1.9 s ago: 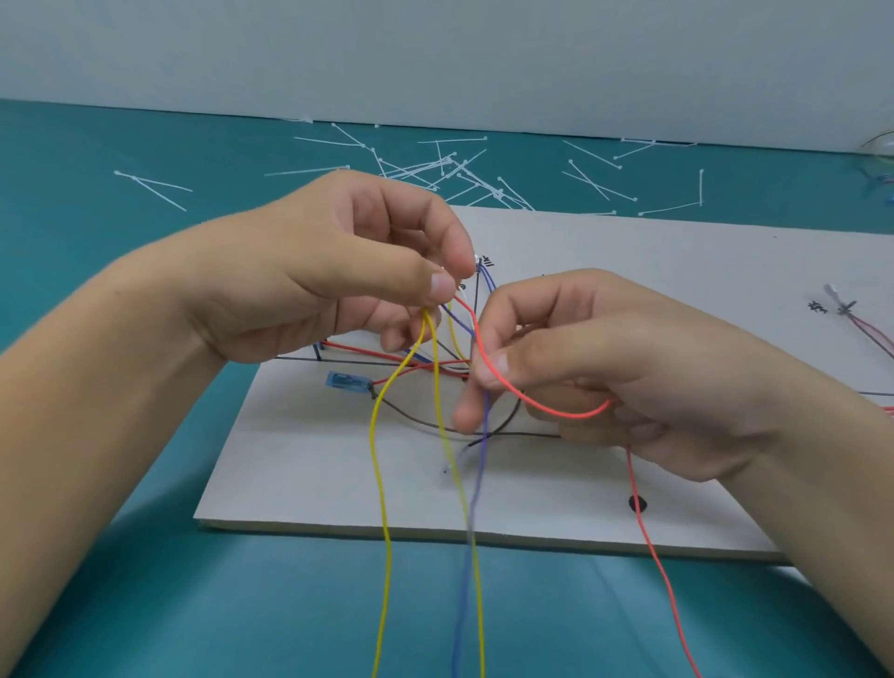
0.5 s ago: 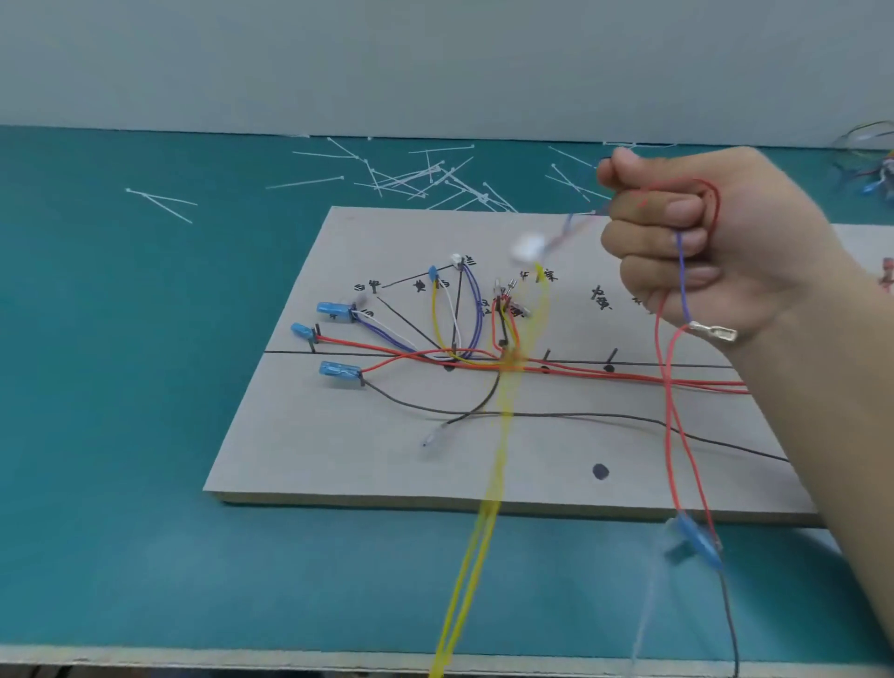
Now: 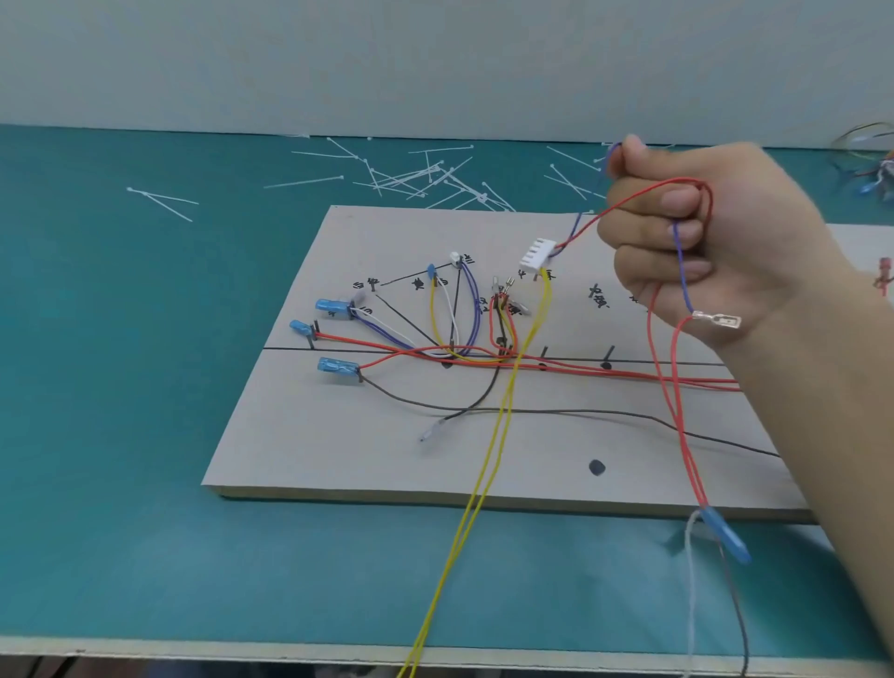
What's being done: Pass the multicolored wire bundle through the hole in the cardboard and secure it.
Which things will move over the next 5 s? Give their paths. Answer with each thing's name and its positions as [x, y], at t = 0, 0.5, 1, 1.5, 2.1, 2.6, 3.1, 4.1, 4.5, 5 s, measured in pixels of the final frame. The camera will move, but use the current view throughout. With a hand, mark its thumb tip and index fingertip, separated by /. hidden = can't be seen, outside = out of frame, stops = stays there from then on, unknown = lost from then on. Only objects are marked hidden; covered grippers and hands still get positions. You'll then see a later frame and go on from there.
multicolored wire bundle with white connector: [615, 259] [547, 316] [488, 300] [429, 304] [414, 318] [396, 330] [399, 340] [437, 356] [469, 352] [489, 353]
right hand: [620, 158]/[629, 159] [545, 212]/[542, 223] [520, 254]/[507, 278] [491, 340]/[467, 345] [479, 321]/[478, 341] [461, 338]/[467, 353] [456, 342]/[468, 358] [474, 356]/[498, 363] [513, 346]/[517, 355] [548, 352]/[584, 359]

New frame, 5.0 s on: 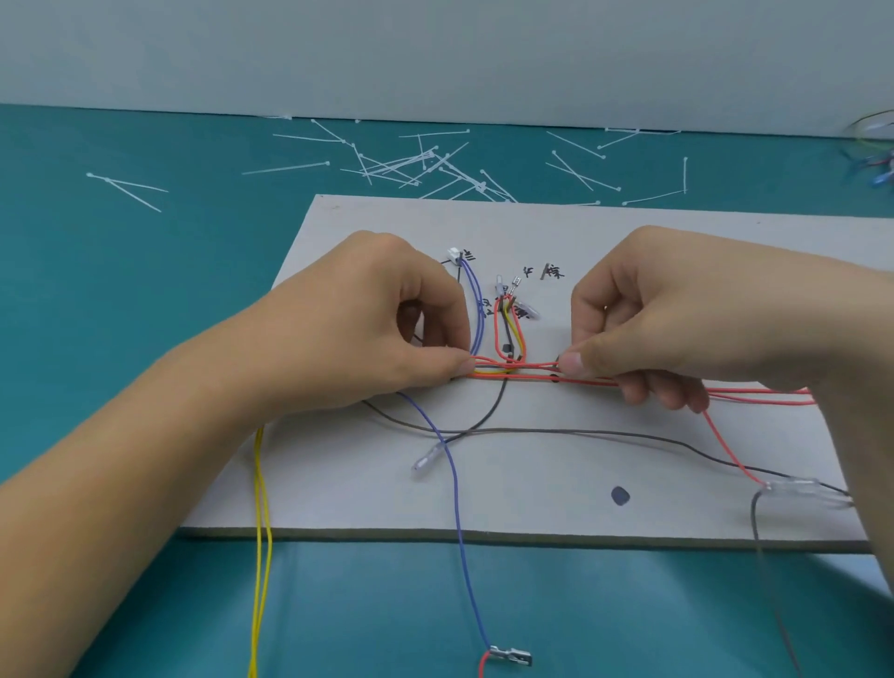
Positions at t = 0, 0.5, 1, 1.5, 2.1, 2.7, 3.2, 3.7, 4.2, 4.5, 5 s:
multicolored wire bundle with white connector: [496, 365] [529, 366] [538, 365] [543, 368] [546, 368] [530, 363] [478, 354] [523, 357] [548, 355] [543, 356] [540, 353]
left hand: [473, 360]/[460, 362] [496, 362]/[502, 366] [517, 354]/[495, 365] [525, 358]/[516, 363] [517, 354]/[509, 367] [496, 353]/[488, 364] [467, 343]/[449, 334] [468, 347]/[559, 353] [517, 340]/[559, 351] [509, 342]/[558, 340] [512, 343]/[602, 305]
right hand: [562, 363]/[603, 371] [599, 362]/[613, 375] [614, 355]/[638, 362] [623, 370]/[647, 366] [614, 359]/[614, 361] [609, 349]/[601, 351] [570, 346]/[595, 358] [592, 348]/[624, 339] [655, 346]/[641, 331] [632, 310]/[643, 332] [606, 280]/[630, 322]

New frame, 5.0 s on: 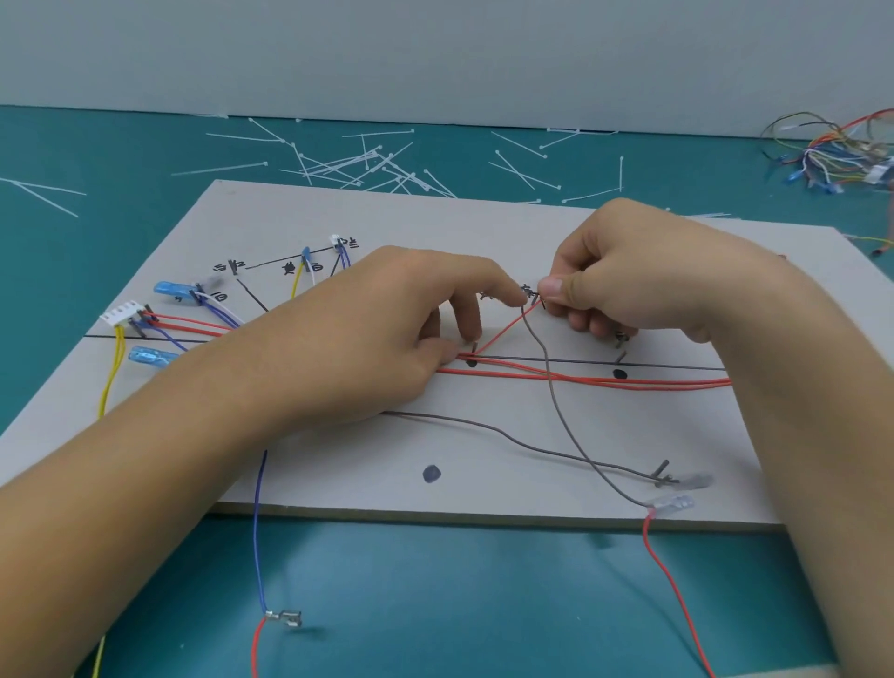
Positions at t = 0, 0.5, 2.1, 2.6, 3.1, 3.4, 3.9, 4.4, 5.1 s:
multicolored wire bundle with white connector: [478, 351] [476, 354] [434, 351] [387, 356] [374, 348] [370, 346] [367, 345] stops
left hand: [448, 342]/[530, 300] [443, 338]/[530, 325] [446, 343]/[448, 329] unknown
right hand: [541, 277]/[564, 317] [543, 277]/[561, 318] [540, 284]/[553, 294] [515, 303]/[495, 313] [481, 333]/[510, 330] [470, 339]/[510, 331] [469, 341]/[500, 326] [475, 337]/[509, 328] [474, 340]/[499, 327]

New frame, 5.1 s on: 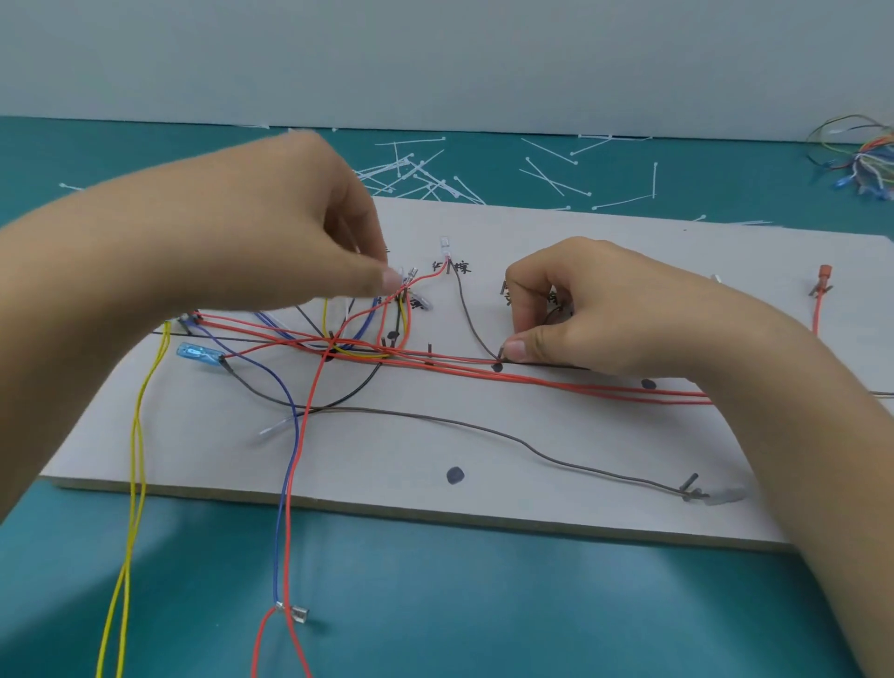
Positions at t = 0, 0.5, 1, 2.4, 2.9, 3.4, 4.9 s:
multicolored wire bundle with white connector: [391, 348] [390, 350] [419, 349] [475, 363] [527, 361] [531, 359] [477, 361]
white cardboard wiring board: [570, 368] [570, 368] [570, 368] [570, 368] [570, 368] [570, 368] [424, 353]
left hand: [405, 270]/[385, 272] [355, 299]/[356, 316] [411, 335]/[424, 339] [526, 360]/[469, 338] [523, 359]/[497, 357] [524, 358]/[495, 355] [463, 351]/[482, 358]
right hand: [500, 345]/[526, 333] [527, 321]/[452, 270] [509, 332]/[440, 287] [530, 391]/[547, 355] [577, 397]/[565, 348] [646, 363]/[638, 362] [551, 338]/[568, 346]

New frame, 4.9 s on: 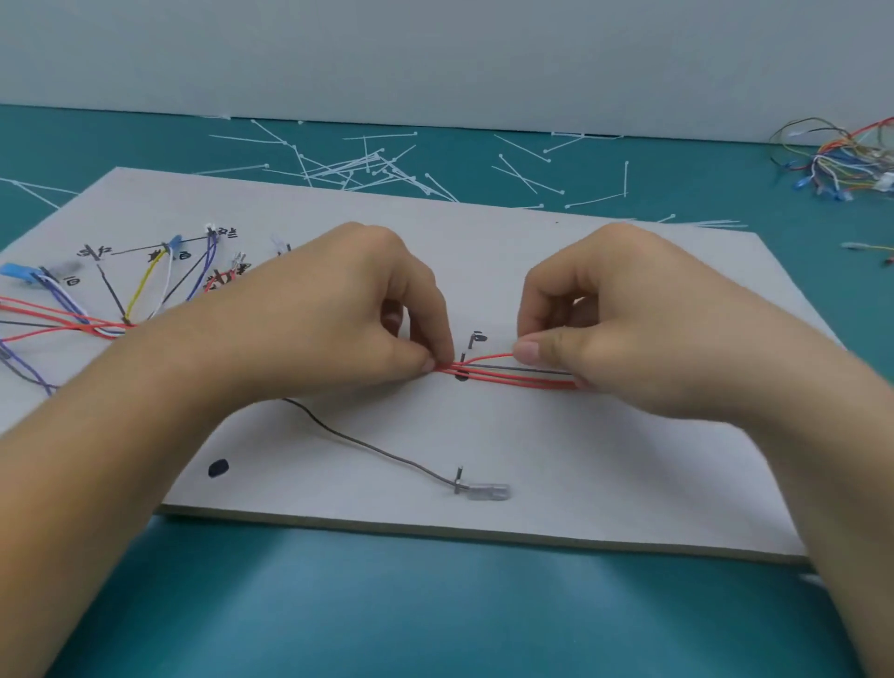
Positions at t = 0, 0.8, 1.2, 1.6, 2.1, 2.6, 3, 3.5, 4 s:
multicolored wire bundle with white connector: [447, 366] [491, 369] [491, 369] [436, 358] [450, 351] [486, 350] [486, 354] [483, 366] [483, 367]
white cardboard wiring board: [391, 359] [396, 359] [396, 359] [338, 347] [328, 350] stops
left hand: [432, 356]/[452, 364] [461, 360]/[466, 371] [457, 360]/[465, 370] [407, 346]/[417, 344] [426, 353]/[500, 353] [458, 346]/[490, 357] [463, 348]/[491, 358] [456, 350]/[499, 368] [462, 355]/[500, 374]
right hand: [523, 342]/[540, 349] [625, 378]/[635, 375] [612, 370]/[606, 368] [556, 354]/[566, 354] [575, 328]/[580, 337] [577, 330]/[586, 334] [584, 328]/[592, 330] [564, 312]/[571, 320] [569, 309]/[552, 317]

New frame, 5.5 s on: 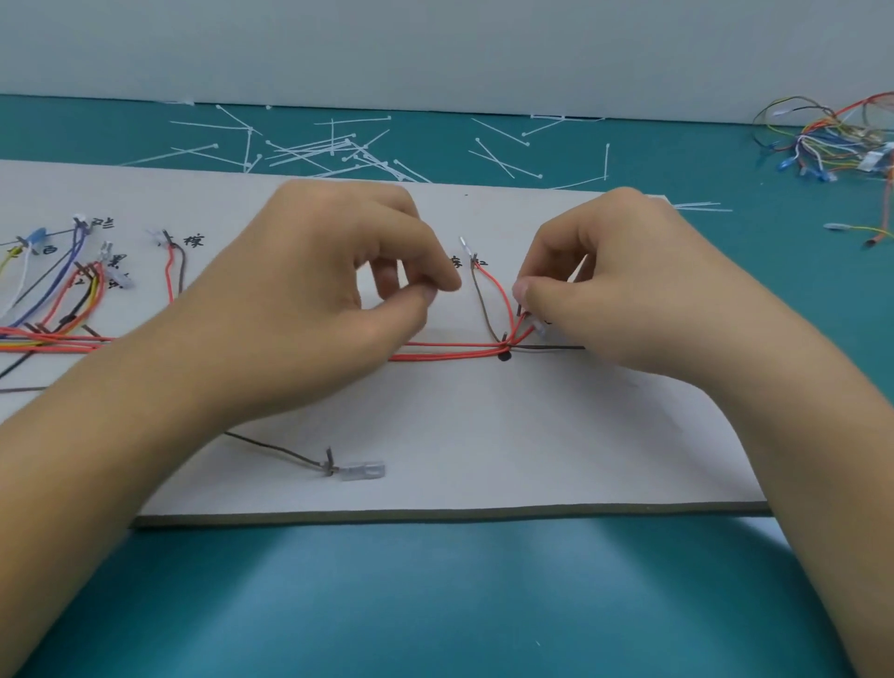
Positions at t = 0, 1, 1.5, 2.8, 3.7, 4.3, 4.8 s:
multicolored wire bundle with white connector: [412, 345] [375, 342] [180, 339] [479, 350] [396, 348] [459, 345] [414, 338]
left hand: [419, 288]/[458, 297] [366, 329]/[359, 339] [464, 306]/[459, 274] [459, 319]/[472, 315] [367, 338]/[358, 340] [421, 279]/[412, 296] [199, 299]/[225, 283]
right hand: [528, 280]/[528, 302] [522, 309]/[543, 317] [618, 270]/[622, 287] [606, 329]/[589, 326] [463, 324]/[480, 338] [532, 327]/[534, 332] [483, 299]/[495, 313]

